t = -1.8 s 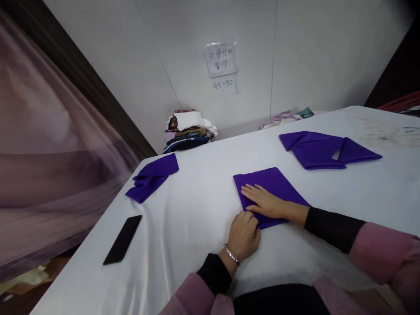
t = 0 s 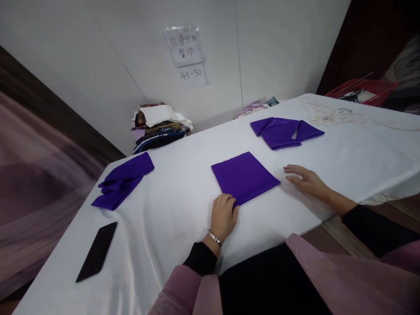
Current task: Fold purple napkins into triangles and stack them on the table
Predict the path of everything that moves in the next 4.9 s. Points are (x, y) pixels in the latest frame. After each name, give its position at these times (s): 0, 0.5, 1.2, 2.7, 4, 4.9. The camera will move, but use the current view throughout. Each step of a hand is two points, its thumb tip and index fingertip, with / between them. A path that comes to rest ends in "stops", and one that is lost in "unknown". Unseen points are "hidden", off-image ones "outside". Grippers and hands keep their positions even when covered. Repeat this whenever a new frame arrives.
left hand: (236, 206)/(238, 201) (237, 207)/(237, 206) (238, 195)/(238, 190) (244, 199)/(236, 187) (243, 198)/(236, 186) (241, 194)/(236, 184)
right hand: (288, 176)/(283, 172) (277, 179)/(272, 181) (264, 186)/(255, 181) unknown

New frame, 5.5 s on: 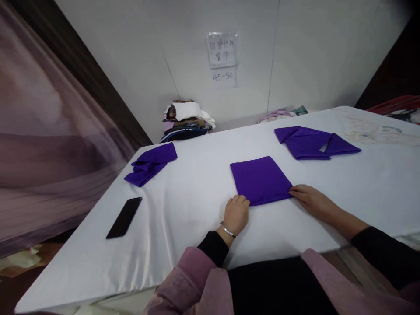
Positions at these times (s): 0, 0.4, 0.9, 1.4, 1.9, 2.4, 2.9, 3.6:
purple cloth napkin: (261, 180) (258, 185) (255, 186) (243, 190) (233, 192) (234, 199) (229, 198) (228, 198)
left hand: (245, 206)/(250, 206) (231, 205)/(236, 203) (262, 218)/(263, 207) (226, 212)/(233, 209) (205, 221)/(220, 206) (233, 234)/(230, 221) (219, 228)/(209, 209) (214, 229)/(208, 213)
right hand: (296, 196)/(286, 195) (289, 207)/(280, 207) (281, 213)/(271, 208) (270, 205)/(258, 202) (267, 202)/(259, 203) (247, 191)/(244, 193) (222, 185)/(219, 186) (220, 184)/(218, 181)

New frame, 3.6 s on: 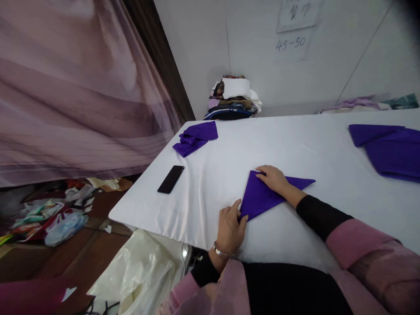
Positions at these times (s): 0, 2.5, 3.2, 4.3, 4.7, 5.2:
purple cloth napkin: (265, 192) (260, 185) stops
right hand: (257, 174)/(255, 171) (271, 201)/(265, 186) (312, 191)/(308, 182) (309, 191)/(303, 181) (262, 203)/(255, 186) (260, 204)/(255, 184)

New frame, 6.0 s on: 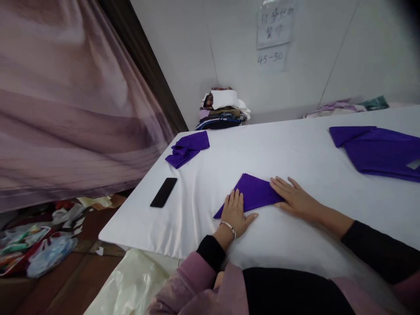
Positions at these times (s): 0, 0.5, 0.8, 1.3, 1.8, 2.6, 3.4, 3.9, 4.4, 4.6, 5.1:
left hand: (257, 214)/(242, 194) (257, 215)/(244, 194) (226, 223)/(220, 210) (224, 222)/(225, 222) (250, 211)/(246, 197) (255, 198)/(247, 184) (264, 194)/(251, 179) stops
right hand: (275, 205)/(268, 183) (247, 198)/(241, 181) (248, 197)/(242, 181) (250, 196)/(242, 181) (251, 197)/(242, 182) (256, 194)/(251, 179) (284, 183)/(285, 186) (284, 184)/(280, 180) (272, 202)/(267, 185) (283, 201)/(277, 184) (290, 198)/(287, 181)

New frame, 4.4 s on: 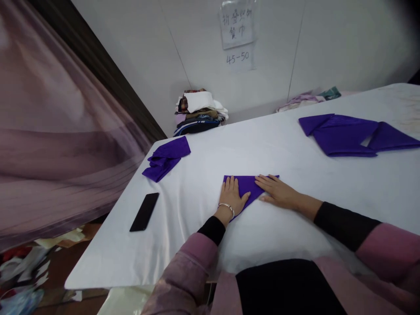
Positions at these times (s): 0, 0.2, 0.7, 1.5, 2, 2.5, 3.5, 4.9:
purple cloth napkin: (243, 191) (244, 191) (243, 190) (241, 189) (239, 189) (260, 181) (254, 184) (261, 184)
left hand: (249, 192)/(236, 179) (249, 192)/(236, 179) (250, 191)/(237, 179) (247, 190)/(235, 178) (246, 190)/(235, 178) (265, 184)/(258, 169) (234, 182)/(230, 172) (222, 203)/(226, 200)
right hand: (260, 199)/(252, 183) (269, 196)/(262, 180) (275, 192)/(270, 175) (270, 192)/(263, 176) (257, 179)/(256, 177) (282, 175)/(279, 174) (250, 187)/(249, 171) (253, 188)/(250, 172)

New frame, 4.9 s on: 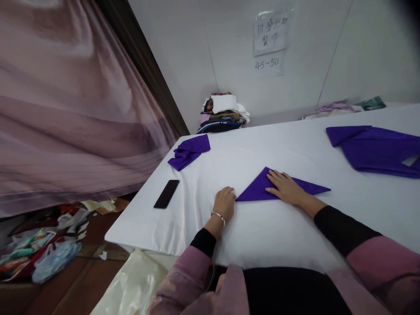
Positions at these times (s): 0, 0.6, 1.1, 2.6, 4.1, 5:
left hand: (234, 198)/(238, 197) (268, 204)/(260, 186) (275, 198)/(265, 181) (257, 185)/(255, 183) (253, 187)/(251, 188) (251, 186)/(252, 183)
right hand: (266, 190)/(265, 174) (265, 189)/(264, 174) (268, 185)/(266, 171) (313, 189)/(315, 192) (313, 190)/(313, 191) (263, 193)/(260, 177)

